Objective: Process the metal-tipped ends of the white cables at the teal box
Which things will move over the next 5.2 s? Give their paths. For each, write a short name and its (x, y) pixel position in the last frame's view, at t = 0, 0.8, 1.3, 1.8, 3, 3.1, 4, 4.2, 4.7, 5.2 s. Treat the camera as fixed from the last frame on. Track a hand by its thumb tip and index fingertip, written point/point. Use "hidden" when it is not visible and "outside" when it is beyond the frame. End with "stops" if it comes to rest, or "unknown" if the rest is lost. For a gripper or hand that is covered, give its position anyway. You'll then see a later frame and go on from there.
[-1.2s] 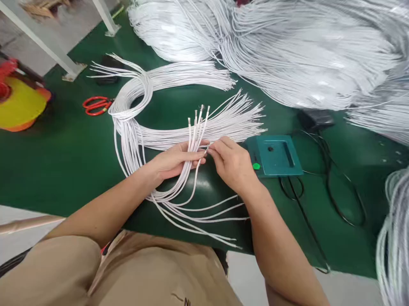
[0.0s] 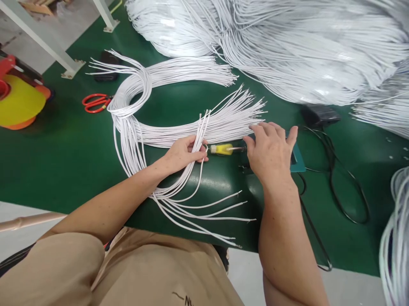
bunch of white cables: (189, 167) (192, 164) (190, 166) (189, 167) (190, 165) (191, 166) (190, 167) (186, 167) (191, 168) (198, 167)
left hand: (208, 154)/(207, 145) (208, 157)/(208, 141) (211, 158)/(203, 147) (211, 156)/(198, 149) (208, 150)/(209, 140) (210, 152)/(211, 141) (211, 155)/(209, 145) (207, 152)/(204, 142) (209, 155)/(209, 149) (212, 160)/(210, 152)
right hand: (249, 135)/(249, 128) (209, 144)/(209, 151) (207, 144)/(211, 148) (208, 138)/(213, 151) (216, 146)/(213, 147) (224, 146)/(224, 143) (249, 137)/(253, 124) (223, 143)/(222, 138) (215, 145)/(213, 156) (215, 136)/(218, 139)

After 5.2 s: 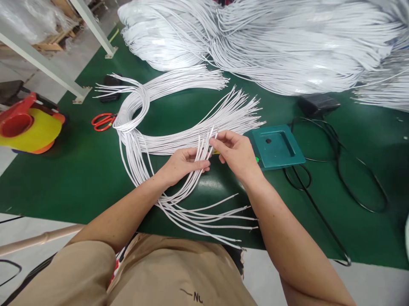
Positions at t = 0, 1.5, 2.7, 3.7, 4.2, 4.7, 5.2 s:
bunch of white cables: (197, 170) (188, 171) (189, 170) (191, 174) (188, 170) (197, 173) (187, 169)
left hand: (210, 162)/(209, 155) (208, 160)/(196, 154) (210, 156)/(206, 143) (212, 160)/(209, 148) (206, 157)/(204, 150) (210, 164)/(211, 156) (206, 154)/(191, 151)
right hand: (210, 140)/(214, 142) (205, 138)/(209, 154) (227, 148)/(224, 147) (240, 137)/(242, 124) (193, 181)/(195, 185) (217, 135)/(217, 140) (204, 141)/(206, 151)

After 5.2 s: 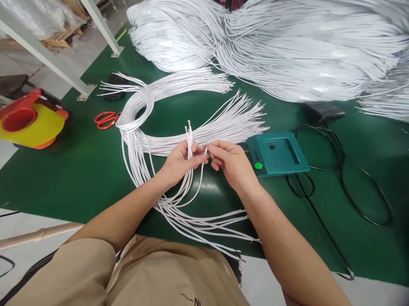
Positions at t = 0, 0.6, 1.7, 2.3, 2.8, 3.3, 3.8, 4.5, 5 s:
left hand: (209, 157)/(193, 153) (210, 160)/(195, 155) (212, 162)/(211, 150) (213, 163)/(211, 152) (206, 159)/(206, 154) (213, 166)/(206, 156) (210, 157)/(194, 154) (207, 158)/(203, 144) (206, 156)/(208, 144)
right hand: (207, 145)/(209, 155) (210, 140)/(215, 158) (235, 154)/(230, 157) (243, 141)/(244, 134) (194, 184)/(196, 184) (210, 148)/(212, 152) (206, 147)/(208, 152) (211, 142)/(215, 156) (211, 149)/(207, 156)

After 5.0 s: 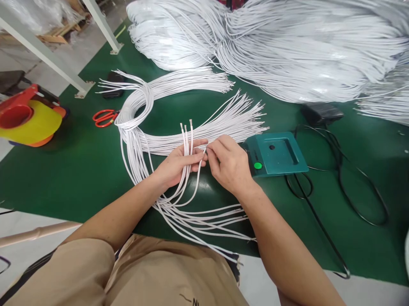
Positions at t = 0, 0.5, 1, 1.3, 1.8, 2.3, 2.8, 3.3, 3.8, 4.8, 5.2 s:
bunch of white cables: (187, 171) (192, 174) (192, 176) (189, 172) (192, 169) (196, 173) (193, 172) (194, 175) (192, 172) (194, 174) (195, 176)
left hand: (205, 155)/(207, 143) (214, 160)/(211, 148) (214, 162)/(211, 150) (209, 158)/(206, 145) (206, 152)/(212, 153) (213, 159)/(213, 151) (213, 156)/(208, 153) (213, 159)/(212, 161) (210, 156)/(208, 155) (212, 160)/(210, 148) (214, 161)/(210, 150)
right hand: (210, 148)/(206, 156) (234, 152)/(230, 155) (242, 140)/(245, 132) (239, 139)/(240, 130) (199, 176)/(206, 189) (206, 148)/(208, 148) (210, 142)/(212, 150) (211, 139)/(214, 155) (211, 140)/(208, 148) (233, 152)/(227, 154) (232, 150)/(228, 152)

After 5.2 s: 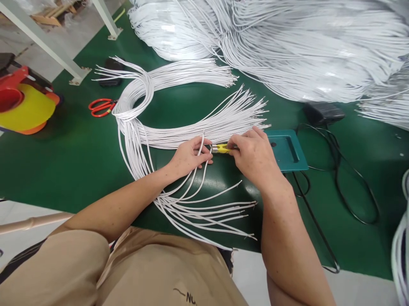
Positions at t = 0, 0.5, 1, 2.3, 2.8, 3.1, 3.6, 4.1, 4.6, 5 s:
bunch of white cables: (195, 171) (191, 168) (189, 165) (191, 170) (188, 168) (190, 169) (190, 170) (192, 173) (190, 168) (189, 165)
left hand: (215, 156)/(211, 145) (209, 151)/(207, 139) (204, 145)/(211, 135) (211, 158)/(196, 152) (208, 152)/(205, 137) (209, 153)/(211, 139) (212, 151)/(210, 139) (214, 155)/(211, 144) (210, 152)/(207, 139) (207, 149)/(210, 145)
right hand: (234, 146)/(230, 148) (231, 138)/(230, 133) (195, 165)/(199, 178) (211, 133)/(210, 149) (210, 136)/(209, 146) (210, 143)/(208, 149) (230, 145)/(228, 144) (237, 145)/(231, 149) (239, 135)/(239, 129) (194, 185)/(200, 194)

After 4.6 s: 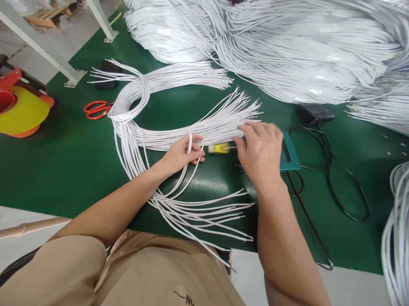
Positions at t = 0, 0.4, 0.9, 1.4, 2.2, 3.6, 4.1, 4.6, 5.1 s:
left hand: (206, 153)/(203, 140) (203, 150)/(206, 146) (209, 157)/(206, 149) (207, 152)/(190, 151) (205, 151)/(206, 135) (210, 157)/(207, 146) (204, 152)/(204, 145) (212, 164)/(209, 158) (208, 155)/(196, 140)
right hand: (234, 136)/(234, 130) (191, 186)/(196, 195) (203, 144)/(207, 149) (209, 133)/(212, 148) (205, 142)/(202, 144) (242, 137)/(248, 122) (187, 178)/(191, 181) (203, 145)/(205, 149) (202, 141)/(209, 150)

